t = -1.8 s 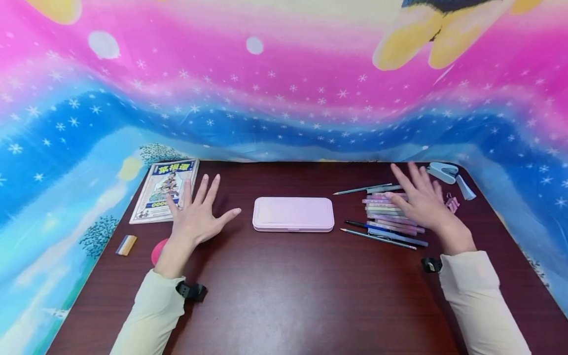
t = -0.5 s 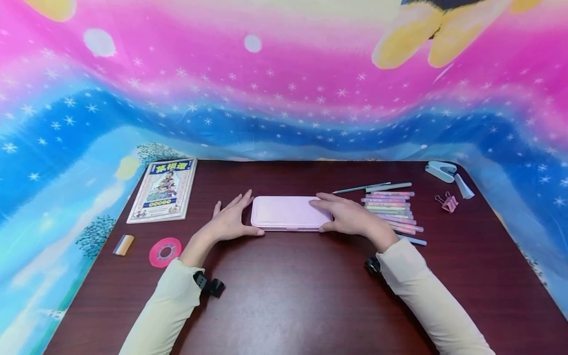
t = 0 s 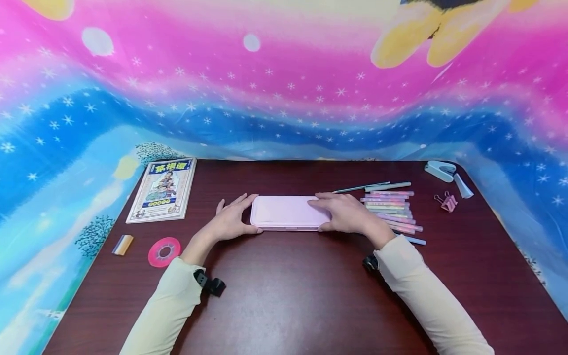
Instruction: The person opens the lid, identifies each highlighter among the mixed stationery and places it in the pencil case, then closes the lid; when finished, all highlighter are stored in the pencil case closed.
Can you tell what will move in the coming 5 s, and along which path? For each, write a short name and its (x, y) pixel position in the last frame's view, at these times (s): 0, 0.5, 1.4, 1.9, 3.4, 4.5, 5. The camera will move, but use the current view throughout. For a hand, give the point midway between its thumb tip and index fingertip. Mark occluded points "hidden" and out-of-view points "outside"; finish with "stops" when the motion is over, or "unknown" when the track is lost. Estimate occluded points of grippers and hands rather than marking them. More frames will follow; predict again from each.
right hand: (308, 215) (307, 216) (308, 213) (310, 197) (323, 160) (408, 205) (411, 223)

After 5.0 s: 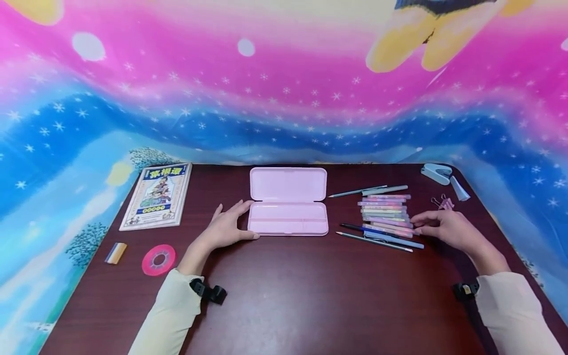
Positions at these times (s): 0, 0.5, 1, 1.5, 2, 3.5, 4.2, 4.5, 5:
coral pink highlighter: (389, 222) (389, 222) (389, 222) (386, 215) (367, 201) (281, 213) (277, 215) stops
right hand: (408, 226) (406, 226) (403, 226) (407, 218) (380, 204) (288, 210) (281, 215) (287, 211) (331, 199)

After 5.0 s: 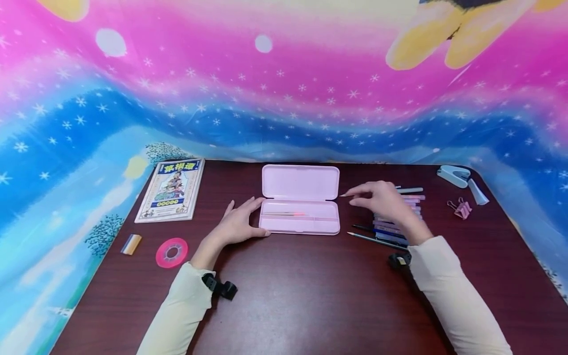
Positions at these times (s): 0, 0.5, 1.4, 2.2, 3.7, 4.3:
purple-pink highlighter: (400, 228) (400, 228) (399, 228) (398, 228) (343, 197) (316, 203)
right hand: (344, 199) (399, 208) (415, 234) (414, 235) (358, 201) (329, 205)

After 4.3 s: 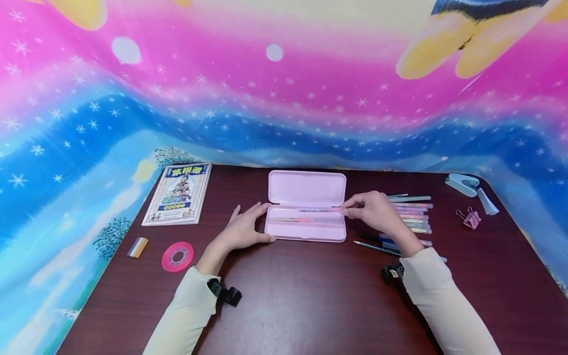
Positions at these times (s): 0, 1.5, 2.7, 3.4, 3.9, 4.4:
purple-pink highlighter: (322, 209) (297, 216) stops
peach pink highlighter: (407, 240) (407, 240) (407, 240) (405, 239) (403, 238) (403, 225)
right hand: (336, 211) (309, 215) (405, 211) (422, 238) (418, 241) (418, 229)

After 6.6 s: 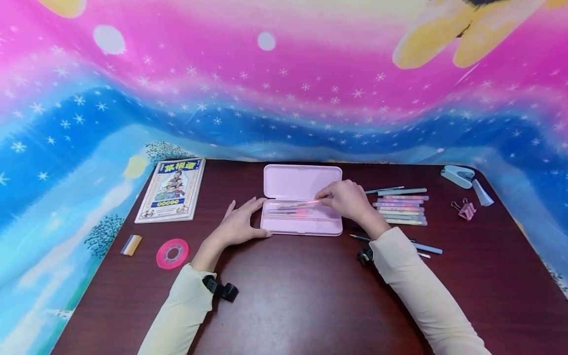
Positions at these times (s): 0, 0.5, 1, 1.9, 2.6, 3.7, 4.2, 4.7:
pale yellow highlighter: (402, 222) (402, 222) (402, 222) (402, 222) (402, 225) (399, 223) (397, 215) (345, 205)
right hand: (312, 199) (303, 205) (311, 197) (417, 216) (420, 222) (417, 227) (413, 219) (361, 209)

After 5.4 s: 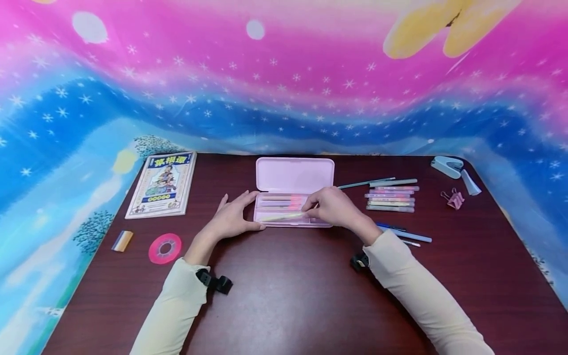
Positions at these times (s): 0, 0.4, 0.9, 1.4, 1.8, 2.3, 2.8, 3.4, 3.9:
pale green highlighter: (390, 208) (390, 208) (390, 208) (390, 208) (390, 208) (391, 210) (386, 199) (352, 195) (312, 201)
right hand: (298, 214) (296, 217) (299, 210) (360, 192) (400, 205) (405, 213) (401, 204) (366, 200) (329, 200)

